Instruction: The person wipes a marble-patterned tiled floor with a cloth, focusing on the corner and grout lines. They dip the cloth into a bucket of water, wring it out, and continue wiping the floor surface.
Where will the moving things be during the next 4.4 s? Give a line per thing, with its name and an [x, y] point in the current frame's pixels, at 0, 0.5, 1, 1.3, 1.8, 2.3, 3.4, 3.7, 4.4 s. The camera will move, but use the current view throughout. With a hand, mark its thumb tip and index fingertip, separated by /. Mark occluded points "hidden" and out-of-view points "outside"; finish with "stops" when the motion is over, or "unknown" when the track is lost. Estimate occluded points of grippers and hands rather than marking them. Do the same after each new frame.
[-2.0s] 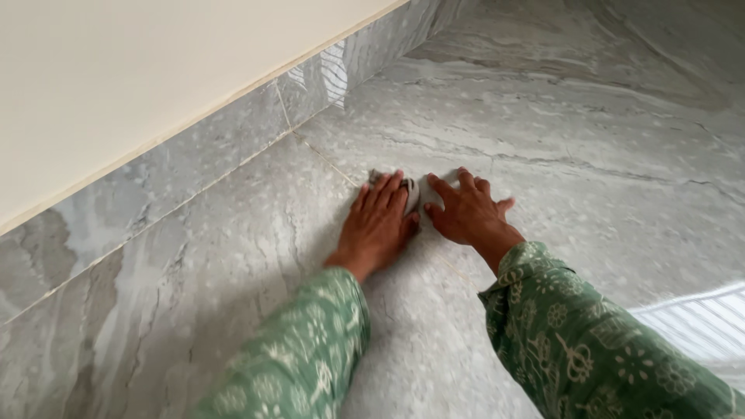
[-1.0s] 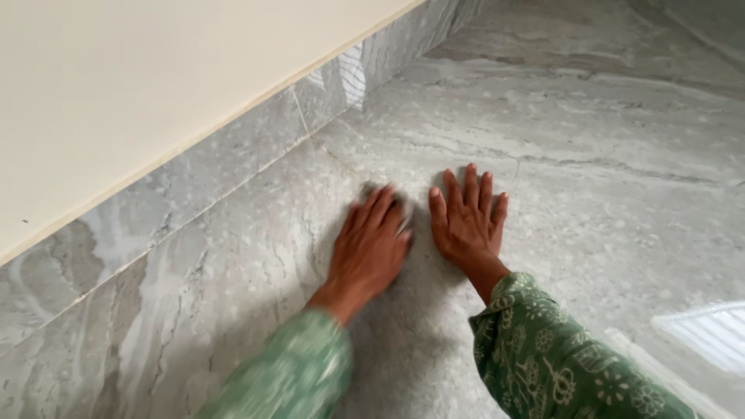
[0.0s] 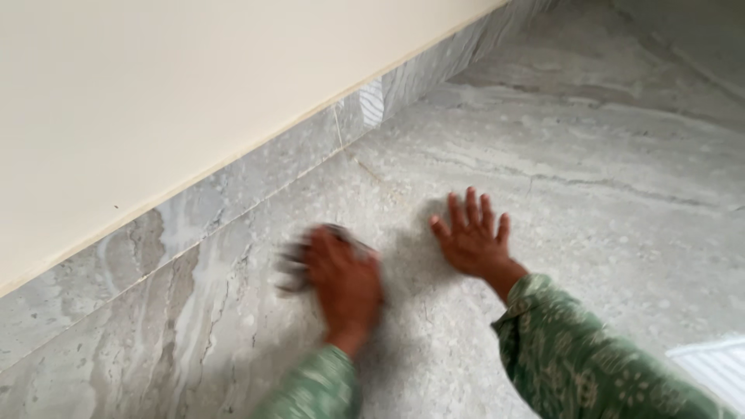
gray-brown cleaning cloth: [320, 254] [380, 241] [300, 252] [390, 257] [285, 242] [395, 244] [240, 256] [189, 307] [228, 240]
left hand: [381, 253]/[351, 225] [390, 275]/[386, 227] [343, 255]/[309, 232] [443, 270]/[429, 218] [316, 240]/[271, 224] [398, 273]/[383, 226] [249, 262]/[230, 230] [227, 292]/[174, 284] [250, 247]/[227, 212]
right hand: [432, 222]/[453, 193] [418, 230]/[423, 214] [414, 223]/[421, 212] [406, 215]/[423, 218] [428, 286]/[422, 210] [445, 287]/[428, 215] [457, 280]/[453, 222] [418, 274]/[397, 238] [301, 270]/[350, 243]

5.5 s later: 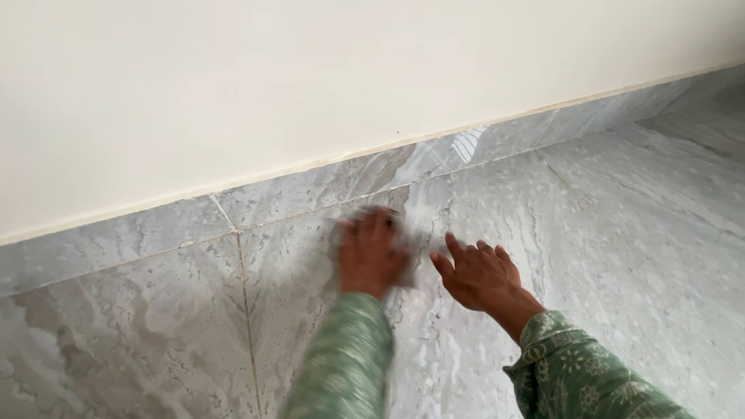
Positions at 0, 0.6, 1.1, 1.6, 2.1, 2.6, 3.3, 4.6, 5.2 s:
gray-brown cleaning cloth: [382, 241] [351, 277] [316, 252] [330, 272] [538, 366] [416, 270] [534, 321] [592, 375] [444, 338]
left hand: [408, 241]/[388, 213] [386, 276]/[342, 253] [336, 264]/[308, 237] [368, 268]/[326, 253] [544, 415]/[552, 346] [473, 287]/[431, 260] [546, 356]/[531, 305] [638, 409]/[596, 356] [459, 349]/[417, 306]
right hand: [438, 258]/[451, 239] [415, 248]/[421, 238] [410, 269]/[381, 235] [478, 275]/[453, 252] [591, 316]/[558, 280] [674, 339]/[629, 298] outside/[725, 329] [714, 341]/outside [688, 347]/[699, 351]

